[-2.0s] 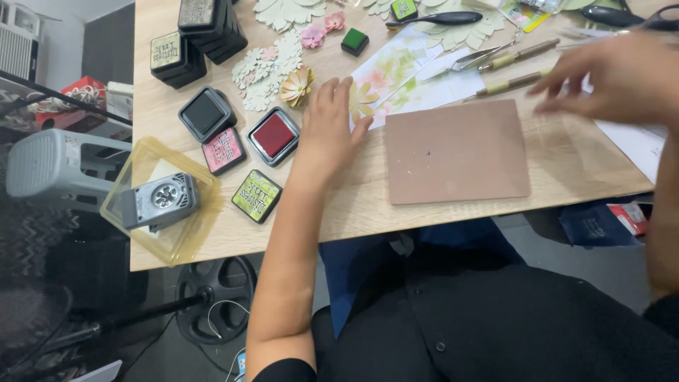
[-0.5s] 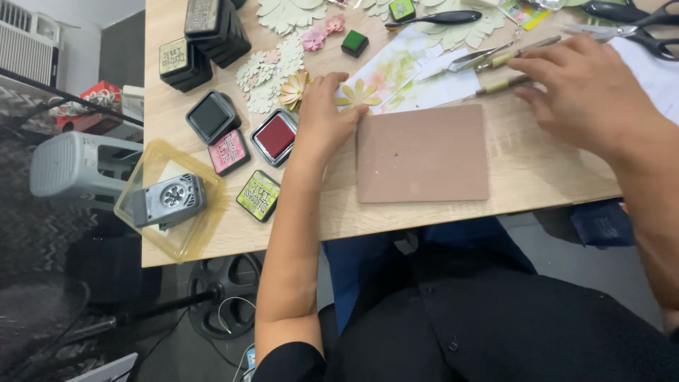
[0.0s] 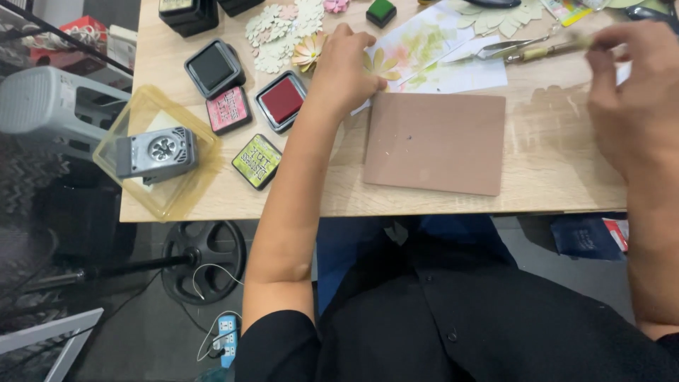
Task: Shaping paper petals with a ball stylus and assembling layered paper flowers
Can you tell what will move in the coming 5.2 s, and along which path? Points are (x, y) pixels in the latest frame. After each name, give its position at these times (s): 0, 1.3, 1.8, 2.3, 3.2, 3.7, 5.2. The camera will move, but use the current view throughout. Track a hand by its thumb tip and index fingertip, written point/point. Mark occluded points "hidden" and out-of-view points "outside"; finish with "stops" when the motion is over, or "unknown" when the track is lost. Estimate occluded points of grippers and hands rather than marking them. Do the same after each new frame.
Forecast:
yellow paper flower: (379, 67) (430, 129) stops
brown and green shaping stylus: (589, 41) (568, 122) (516, 130) (541, 128) (522, 106) (543, 82) (530, 65)
left hand: (387, 86)/(371, 41) (444, 164)/(425, 126) (450, 173)/(429, 131) stops
right hand: (586, 60)/(585, 45) (510, 109)/(499, 104) (459, 130)/(473, 134) (479, 132)/(497, 139) (461, 117)/(478, 119) (477, 107)/(496, 108) (467, 98)/(481, 93)

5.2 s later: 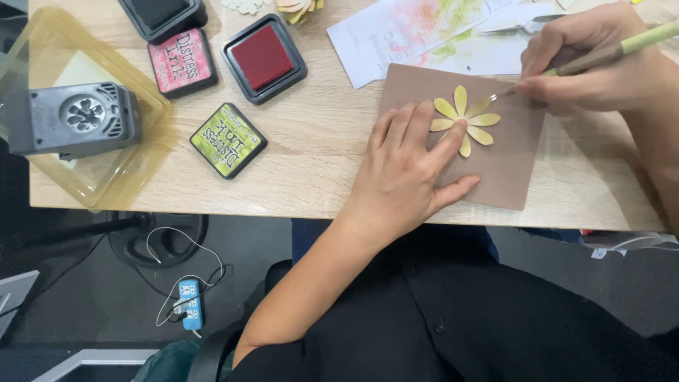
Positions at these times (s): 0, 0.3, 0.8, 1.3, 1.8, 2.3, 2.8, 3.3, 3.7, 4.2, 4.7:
brown and green shaping stylus: (607, 53) (618, 39) (588, 67) (583, 70) (604, 48) (572, 70) (571, 72) (568, 68) (601, 51) (564, 114) (584, 83)
left hand: (476, 175)/(459, 124) (476, 175)/(458, 124) (477, 172)/(459, 124) (478, 174)/(461, 122) (482, 174)/(457, 135) (481, 180)/(459, 130) (480, 180)/(458, 132) (480, 180)/(460, 132) (481, 144)/(473, 121) (445, 151)/(462, 128) (447, 155)/(459, 130)
right hand: (510, 84)/(530, 81) (516, 70)/(533, 69) (497, 98)/(518, 97) (494, 105)/(515, 100) (517, 67)/(521, 54) (496, 88)/(501, 94) (494, 89)/(495, 94) (495, 80)/(499, 82) (506, 71)/(516, 56) (491, 129)/(503, 136) (500, 117)/(502, 114)

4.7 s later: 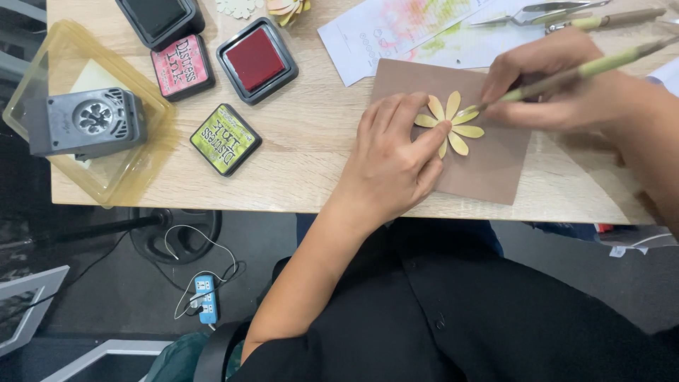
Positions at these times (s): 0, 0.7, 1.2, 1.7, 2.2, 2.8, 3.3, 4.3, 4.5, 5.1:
yellow paper flower: (448, 125) (449, 128) (442, 125) (441, 124) (442, 126) (443, 124) (442, 123) (433, 124) stops
brown and green shaping stylus: (568, 76) (586, 66) (576, 86) (567, 106) (576, 81) (555, 89) (561, 83) (542, 104) (560, 95) (580, 60)
left hand: (434, 152)/(444, 127) (461, 157)/(444, 132) (435, 156)/(445, 132) (433, 152)/(440, 134) (433, 154)/(443, 136) (433, 154)/(443, 135) (430, 152)/(441, 135) (422, 146)/(438, 135) (424, 149)/(435, 137) (430, 153)/(437, 135)
right hand: (486, 113)/(488, 110) (513, 95)/(518, 96) (489, 114)/(499, 117) (496, 131)/(504, 140) (493, 120)/(497, 125) (479, 122)/(486, 119) (484, 116)/(490, 117) (469, 126)/(475, 122) (488, 115)/(493, 125) (498, 96)/(503, 98)

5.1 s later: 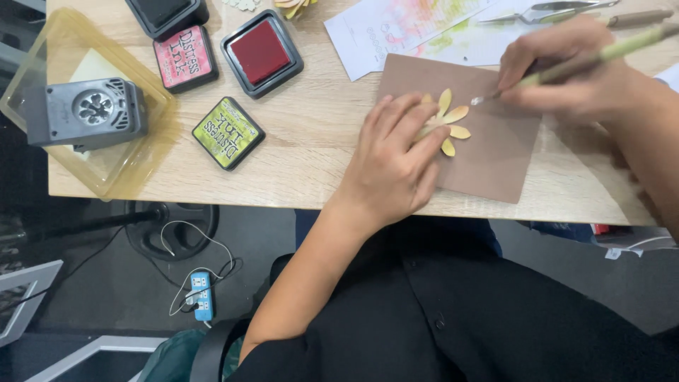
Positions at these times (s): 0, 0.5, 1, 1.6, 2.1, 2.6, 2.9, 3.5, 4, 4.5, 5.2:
brown and green shaping stylus: (589, 60) (593, 60) (558, 102) (570, 95) (575, 86) (555, 92) (575, 69) (554, 91) (591, 55) (545, 72) (533, 78)
right hand: (504, 95)/(510, 97) (495, 78)/(500, 67) (481, 122)/(491, 131) (488, 120)/(497, 126) (495, 111)/(504, 113) (473, 124)/(483, 118) (483, 105)/(491, 103) (474, 119)/(482, 115) (486, 87)/(501, 79) (468, 95)/(476, 93) (457, 99)/(467, 95)

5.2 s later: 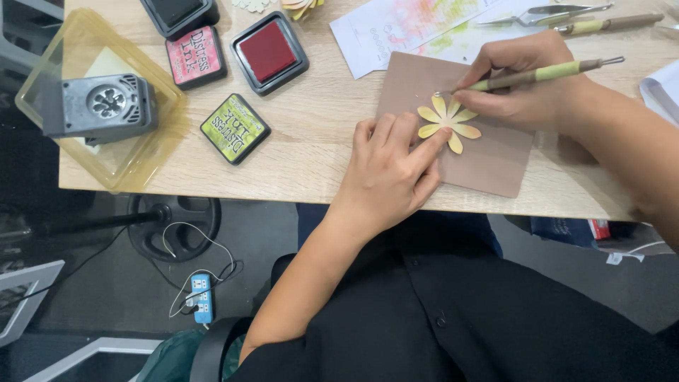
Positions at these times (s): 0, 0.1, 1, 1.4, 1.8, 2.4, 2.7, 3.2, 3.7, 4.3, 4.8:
yellow paper flower: (448, 123) (446, 124) (446, 122) (445, 122) (450, 125) (463, 128) (460, 127) (460, 126) (458, 127) (453, 142) (453, 142)
brown and green shaping stylus: (528, 76) (529, 80) (525, 81) (517, 77) (552, 46) (617, 17) (537, 87) (532, 88) (533, 82) (545, 100) (541, 99)
left hand: (434, 157)/(446, 130) (433, 157)/(444, 131) (432, 156)/(443, 129) (434, 157)/(446, 130) (445, 159)/(448, 133) (448, 158)/(451, 132) (472, 174)/(460, 125) (470, 174)/(458, 126) (457, 155)/(456, 126) (428, 154)/(448, 135) (449, 171)/(447, 154)
right hand: (455, 97)/(465, 93) (456, 94)/(466, 93) (448, 111)/(453, 102) (442, 108)/(446, 103) (465, 77)/(469, 69) (522, 28)/(525, 25) (471, 102)/(477, 107) (465, 100)/(471, 105) (464, 91)/(473, 96) (472, 122)/(483, 128) (471, 133)/(479, 135)

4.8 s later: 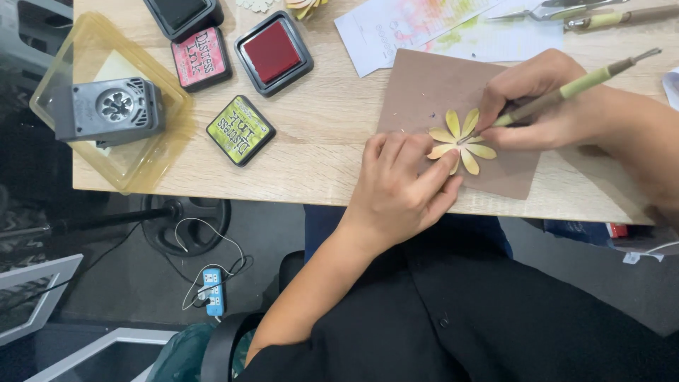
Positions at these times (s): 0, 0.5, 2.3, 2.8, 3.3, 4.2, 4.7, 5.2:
yellow paper flower: (462, 142) (461, 144) (510, 157) outside outside outside stops
brown and green shaping stylus: (555, 97) (556, 96) (549, 50) (549, 50) (545, 53) outside outside outside
left hand: (457, 171)/(455, 154) (457, 169)/(452, 155) (516, 170)/(524, 130) outside outside outside outside outside
right hand: (481, 132)/(489, 134) (483, 133)/(491, 134) outside (597, 7)/outside (534, 50)/(523, 48) outside outside outside

